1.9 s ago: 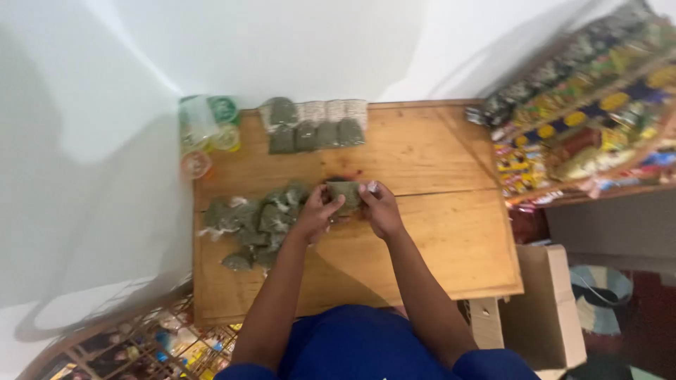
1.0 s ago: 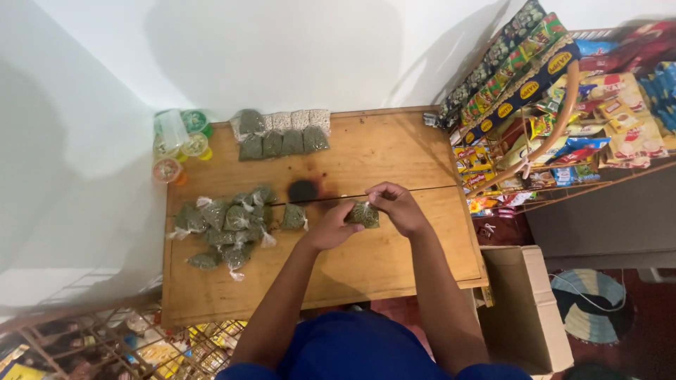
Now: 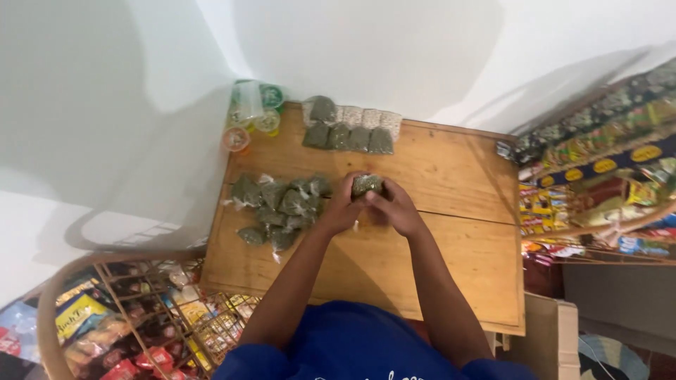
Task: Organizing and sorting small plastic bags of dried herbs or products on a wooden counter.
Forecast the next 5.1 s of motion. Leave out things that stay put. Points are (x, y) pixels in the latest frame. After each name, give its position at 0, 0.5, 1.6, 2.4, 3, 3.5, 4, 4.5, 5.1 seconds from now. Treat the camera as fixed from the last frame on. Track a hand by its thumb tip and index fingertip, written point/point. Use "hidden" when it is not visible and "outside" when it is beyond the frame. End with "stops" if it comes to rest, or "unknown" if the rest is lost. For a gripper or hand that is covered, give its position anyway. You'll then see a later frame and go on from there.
small bag of green beans: (367, 186) (344, 130) (343, 115) stops
small bag of green beans: (347, 218) (347, 218) (347, 218) (363, 237) (368, 222) (380, 221) (373, 202) (366, 201) (370, 159)
left hand: (372, 196)/(367, 175) (333, 123)/(327, 112) (298, 141)/(298, 132) (361, 252)/(363, 219) (377, 240)/(373, 220) (382, 243)/(382, 214) (376, 215)/(367, 192) (361, 205)/(361, 192) (358, 148)/(352, 145)
right hand: (370, 194)/(367, 183) (346, 121)/(342, 119) (327, 155)/(330, 143) (364, 227)/(365, 232) (384, 222)/(381, 221) (396, 212)/(393, 208) (396, 216)/(380, 205) (373, 209)/(378, 191) (369, 160)/(379, 141)

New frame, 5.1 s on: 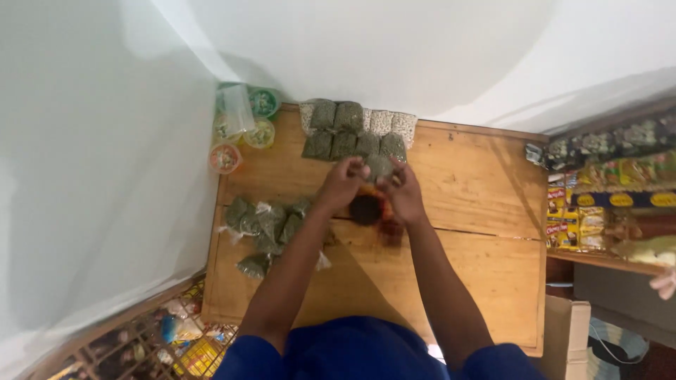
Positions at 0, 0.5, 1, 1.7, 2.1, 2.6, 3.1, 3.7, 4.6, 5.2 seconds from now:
small bag of green beans: (378, 168) (373, 122) stops
small bag of green beans: hidden hidden hidden (292, 261) (313, 272) (386, 278) (432, 252) (411, 203) (411, 105) (412, 106)
left hand: (368, 169)/(361, 161) (354, 119)/(349, 94) (341, 124)/(339, 103) (285, 263)/(288, 244) (305, 261)/(307, 254) (374, 250)/(374, 237) (405, 237)/(411, 237) (405, 209)/(404, 199) (388, 121)/(383, 95) (360, 118)/(352, 94)
right hand: (380, 180)/(390, 157) (375, 121)/(383, 98) (373, 135)/(374, 113) (299, 266)/(296, 246) (307, 285)/(308, 253) (373, 288)/(377, 261) (419, 256)/(424, 234) (417, 207)/(422, 190) (389, 128)/(405, 102) (385, 131)/(391, 104)

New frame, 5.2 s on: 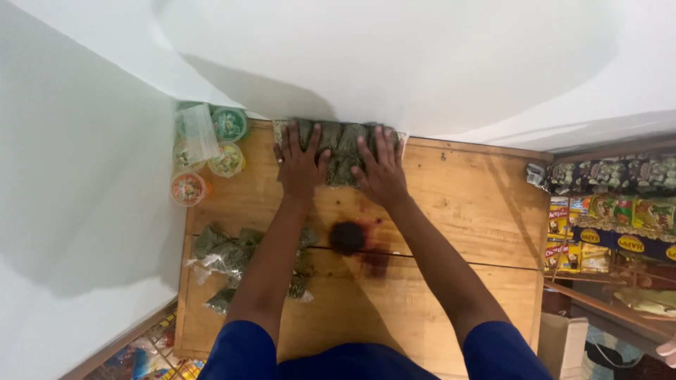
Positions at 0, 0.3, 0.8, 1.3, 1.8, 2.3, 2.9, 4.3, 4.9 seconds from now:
small bag of green beans: hidden hidden hidden hidden hidden hidden (227, 332) (340, 333) (305, 285)
left hand: (328, 150)/(317, 125) (328, 149)/(314, 124) (310, 134)/(279, 128) (303, 162)/(274, 146) (245, 280)/(245, 269) (207, 292)/(182, 271) (207, 329)/(206, 325) (329, 303)/(333, 303) (313, 298)/(310, 271)
right hand: (354, 167)/(360, 136) (353, 167)/(356, 140) (365, 149)/(394, 131) (361, 186)/(393, 168) (301, 280)/(312, 254) (229, 308)/(233, 298) (222, 345)/(218, 299) (337, 352)/(332, 322) (323, 269)/(318, 268)

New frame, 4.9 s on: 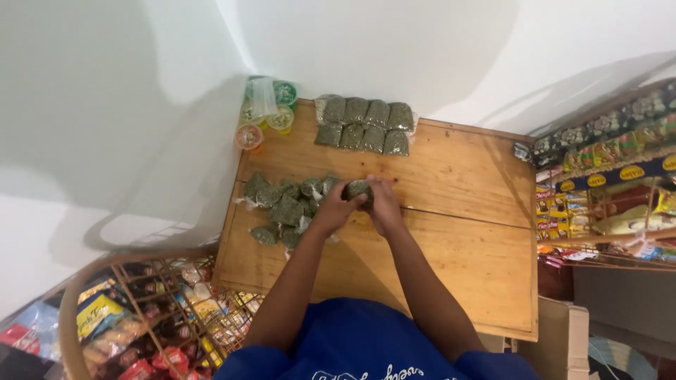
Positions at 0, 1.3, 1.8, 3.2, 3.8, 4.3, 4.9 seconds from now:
small bag of green beans: (357, 192) (342, 133) (338, 145) (341, 131) (343, 129) (340, 124) (340, 124)
small bag of green beans: hidden hidden hidden hidden hidden (326, 172) (342, 191)
left hand: (365, 197)/(360, 183) (336, 136)/(329, 111) (332, 146)/(331, 129) (331, 132)/(322, 116) (332, 133)/(327, 110) (320, 166)/(317, 156) (332, 187)/(332, 186)
right hand: (372, 178)/(367, 181) (344, 124)/(343, 101) (347, 132)/(341, 115) (342, 122)/(351, 108) (339, 136)/(339, 111) (331, 173)/(327, 159) (349, 210)/(352, 183)

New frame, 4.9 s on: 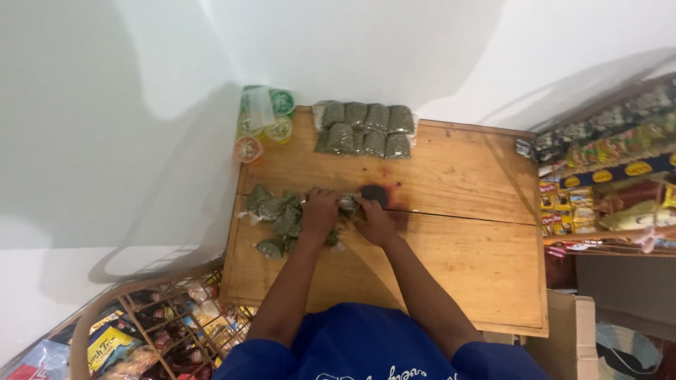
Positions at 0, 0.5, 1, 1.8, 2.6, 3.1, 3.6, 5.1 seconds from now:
small bag of green beans: (348, 204) (401, 209) (442, 219) (429, 211) (384, 182) (369, 136) (371, 134) (371, 131)
left hand: (338, 201)/(338, 199) (411, 203)/(409, 200) (449, 203)/(446, 200) (420, 194)/(414, 196) (389, 185)/(383, 169) (366, 142)/(353, 125) (356, 131)/(354, 107) (259, 194)/(246, 185)
right hand: (355, 222)/(357, 196) (387, 217)/(390, 197) (438, 231)/(439, 218) (440, 215)/(440, 203) (399, 186)/(398, 175) (378, 131)/(376, 126) (368, 131)/(370, 112) (288, 209)/(287, 192)

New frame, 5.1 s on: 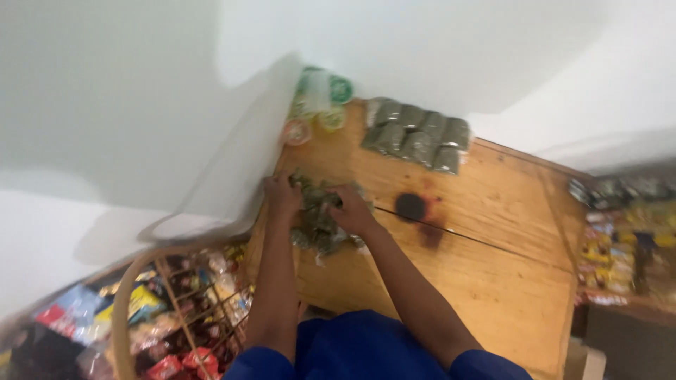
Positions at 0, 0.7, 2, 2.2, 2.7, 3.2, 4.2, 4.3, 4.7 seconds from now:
small bag of green beans: hidden (474, 232) (526, 260) (500, 252) (462, 216) (459, 148) (460, 136) (458, 139) (452, 141)
left hand: (299, 183)/(288, 171) (461, 237)/(460, 218) (525, 236)/(517, 242) (488, 233)/(493, 236) (456, 221)/(452, 202) (449, 155)/(444, 144) (438, 135)/(436, 114) (436, 134)/(435, 114) (428, 143)/(424, 118)
right hand: (327, 207)/(329, 190) (487, 224)/(475, 219) (524, 277)/(539, 250) (505, 270)/(510, 236) (474, 214)/(467, 205) (454, 158)/(454, 157) (442, 148)/(456, 121) (440, 148)/(455, 124) (433, 151)/(459, 128)

